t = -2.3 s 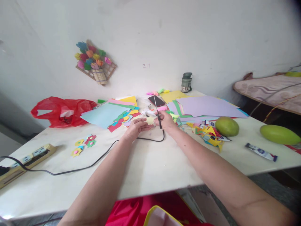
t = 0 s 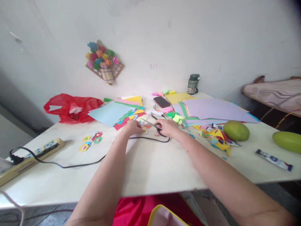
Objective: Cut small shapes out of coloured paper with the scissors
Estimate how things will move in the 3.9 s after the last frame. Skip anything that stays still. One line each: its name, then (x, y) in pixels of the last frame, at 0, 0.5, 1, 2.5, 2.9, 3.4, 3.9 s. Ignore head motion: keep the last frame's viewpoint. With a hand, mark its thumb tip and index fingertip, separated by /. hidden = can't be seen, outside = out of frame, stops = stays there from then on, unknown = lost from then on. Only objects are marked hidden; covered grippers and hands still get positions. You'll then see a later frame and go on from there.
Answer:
black-handled scissors: (156, 127) (166, 111) hidden (154, 123) (160, 122) hidden hidden
pale yellow paper flower cutout: (144, 131) (145, 129) (142, 121) (152, 131) (152, 131) (150, 125) (151, 126)
left hand: (144, 132)/(140, 130) (145, 132)/(144, 128) (145, 120)/(138, 121) (155, 132)/(149, 131) (154, 132)/(151, 128) (151, 124)/(147, 123) (152, 124)/(147, 124)
right hand: (155, 134)/(155, 125) (161, 117)/(164, 113) unknown

